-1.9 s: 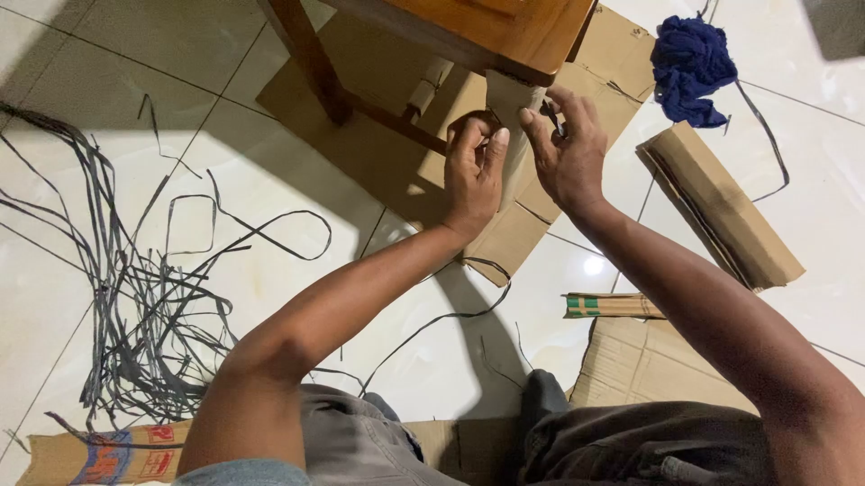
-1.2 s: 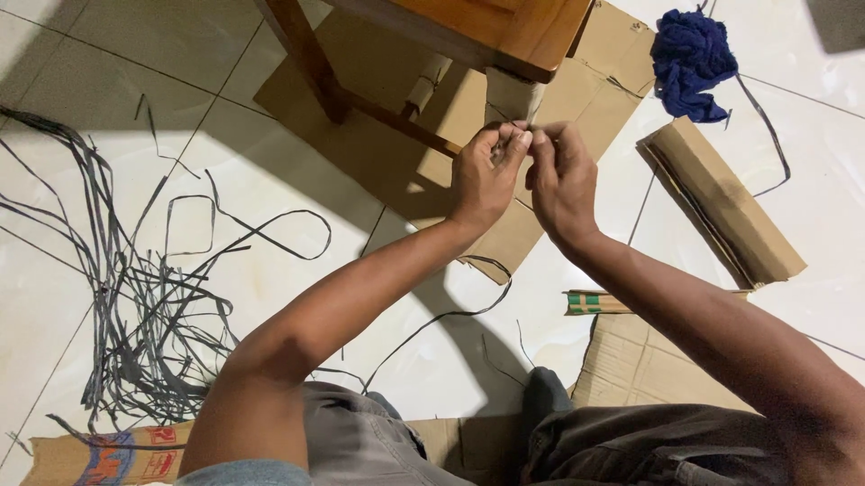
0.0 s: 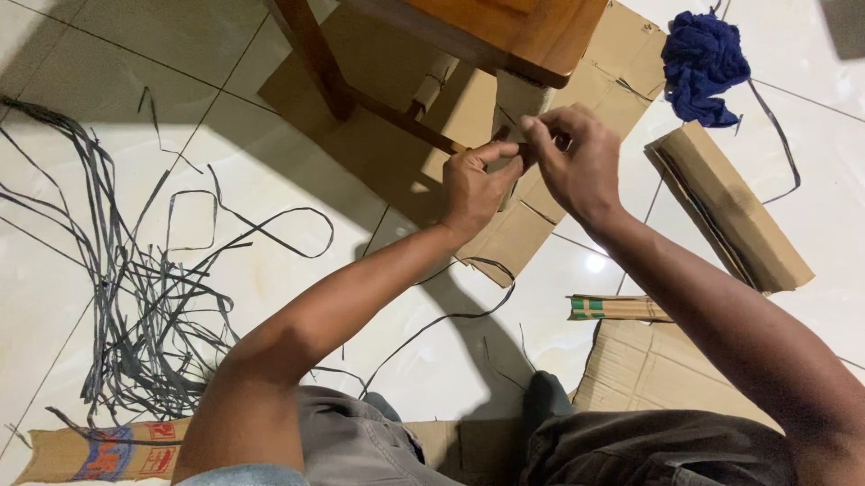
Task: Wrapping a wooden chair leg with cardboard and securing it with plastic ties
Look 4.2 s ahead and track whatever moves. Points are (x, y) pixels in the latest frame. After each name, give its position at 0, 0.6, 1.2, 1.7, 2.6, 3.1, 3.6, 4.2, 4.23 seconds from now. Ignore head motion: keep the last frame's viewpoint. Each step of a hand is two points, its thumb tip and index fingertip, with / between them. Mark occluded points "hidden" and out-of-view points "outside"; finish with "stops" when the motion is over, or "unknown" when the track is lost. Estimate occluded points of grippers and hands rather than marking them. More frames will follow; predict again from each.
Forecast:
left hand: (527, 161)/(524, 151) (510, 150)/(509, 134) (514, 142)/(512, 142) (522, 136)/(514, 136) (512, 143)/(512, 132) (510, 140)/(512, 131) (517, 148)/(515, 143) (507, 137)/(500, 145) (507, 138)/(501, 144)
right hand: (527, 124)/(531, 134) (524, 130)/(523, 136) (530, 134)/(526, 129) (531, 136)/(533, 137) (531, 129)/(539, 133) (530, 137)/(533, 135) (530, 131)/(535, 135) (558, 108)/(568, 112) (558, 109)/(568, 112)

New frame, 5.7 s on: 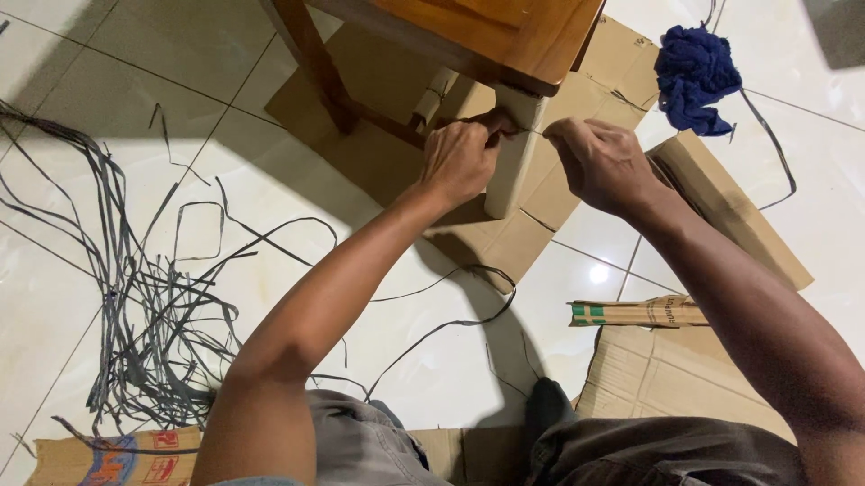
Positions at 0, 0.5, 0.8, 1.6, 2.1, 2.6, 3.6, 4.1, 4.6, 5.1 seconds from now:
black plastic tie: (527, 130) (528, 132) (522, 135) (518, 138) (517, 136) (518, 146) (527, 140) (529, 134) (530, 130) (519, 131)
left hand: (497, 133)/(478, 156) (493, 146)/(516, 141) (492, 153)/(497, 156) (501, 155)/(509, 153) (516, 145)/(514, 135) (505, 150)/(524, 138) (515, 146)/(517, 136) (513, 143)/(513, 136) (513, 147)/(511, 135) (516, 139)/(510, 130)
right hand: (555, 133)/(556, 139) (554, 123)/(552, 126) (550, 137)/(546, 138) (527, 146)/(522, 140) (518, 145)/(521, 140) (526, 146)/(528, 144) (530, 141)/(545, 141) (529, 141)/(531, 138) (522, 144)/(525, 140) (518, 147)/(515, 140)

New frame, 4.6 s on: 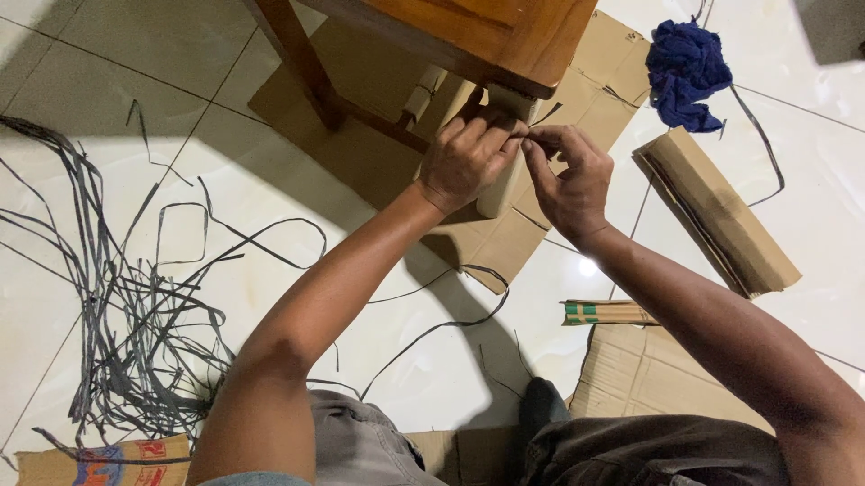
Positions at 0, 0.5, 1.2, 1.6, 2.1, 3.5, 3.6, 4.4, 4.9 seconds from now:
black plastic tie: (532, 127) (522, 128) (516, 134) (522, 133) (521, 130) (528, 153) stops
left hand: (515, 144)/(514, 131) (518, 136)/(513, 126) (511, 143)/(495, 145) (506, 130)/(483, 141) (504, 124)/(482, 135) (360, 170)/(362, 164) (341, 186)/(342, 180) (269, 332)/(263, 324) (281, 347)/(268, 333)
right hand: (526, 141)/(530, 137) (522, 144)/(519, 137) (520, 145)/(521, 137) (532, 142)/(537, 137) (539, 149)/(543, 154) (473, 253)/(474, 244) (469, 258)/(469, 252) (414, 295)/(413, 285) (409, 294)/(410, 287)

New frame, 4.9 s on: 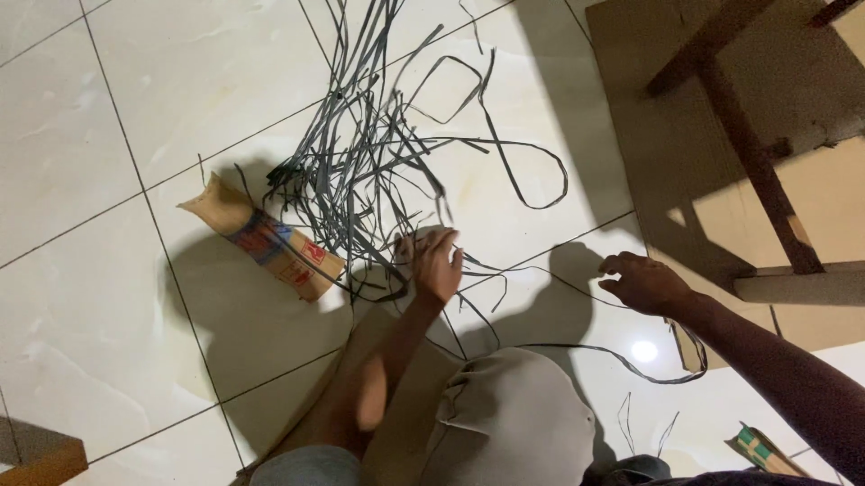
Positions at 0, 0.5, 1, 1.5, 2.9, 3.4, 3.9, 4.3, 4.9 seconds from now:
black plastic tie: hidden hidden hidden hidden (719, 270) outside outside (825, 197) (807, 293)
long black plastic strip: (435, 186) (469, 204) (486, 204) stops
left hand: (458, 251)/(456, 233) (497, 267)/(503, 260) (383, 249)/(378, 237) (380, 241)/(381, 234) (720, 265)/(717, 256) (775, 238)/(770, 235) (835, 200)/outside (799, 192)/(796, 193) (780, 258)/(765, 258)
right hand: (607, 285)/(606, 277) (567, 270)/(565, 261) (566, 272)/(564, 265) (571, 273)/(572, 264) (732, 285)/(741, 269) outside outside outside (844, 302)/(827, 302)

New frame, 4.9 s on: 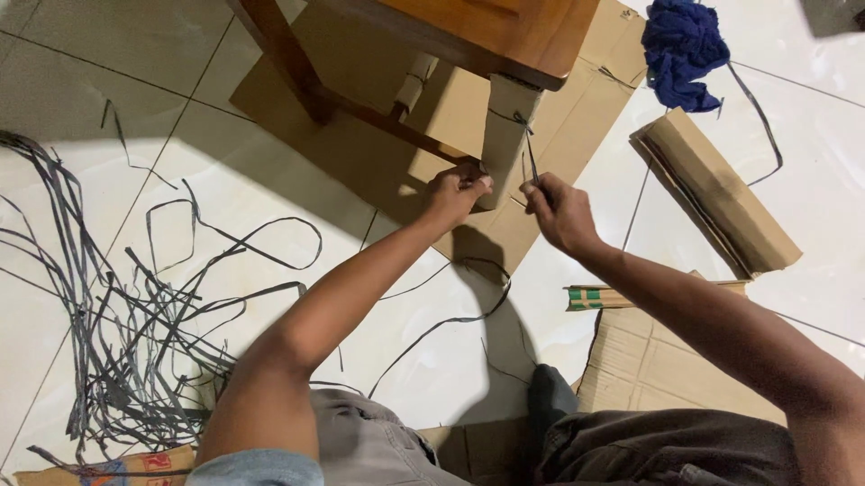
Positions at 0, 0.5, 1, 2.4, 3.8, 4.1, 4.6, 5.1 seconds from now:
black plastic tie: (515, 196) (493, 184) (494, 189) (488, 183) (498, 185) (498, 181) stops
left hand: (486, 183)/(484, 186) (502, 172)/(491, 177) (497, 186)/(490, 183) (488, 206)/(492, 199) (492, 196)/(494, 195) (490, 194)/(493, 191) (486, 188)/(487, 187) (485, 186)/(486, 188)
right hand: (528, 190)/(524, 195) (499, 205)/(497, 198) (501, 215)/(501, 209) (489, 179)/(494, 188) (509, 194)/(503, 182) (512, 197)/(505, 181) (515, 194)/(510, 191) (498, 189)/(502, 185)

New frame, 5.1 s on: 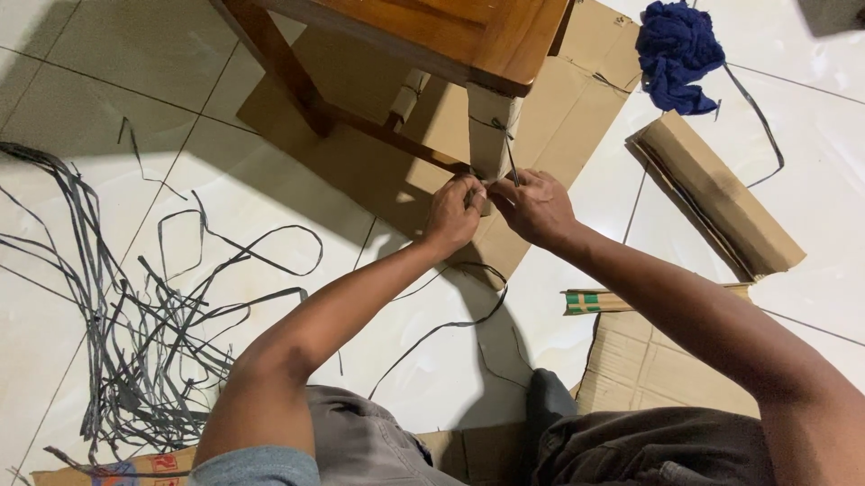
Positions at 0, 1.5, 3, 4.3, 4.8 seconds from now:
right hand: (493, 197)/(497, 193) (499, 197)/(497, 187) (500, 190)/(498, 185) (523, 171)/(528, 172) (517, 191)/(513, 183)

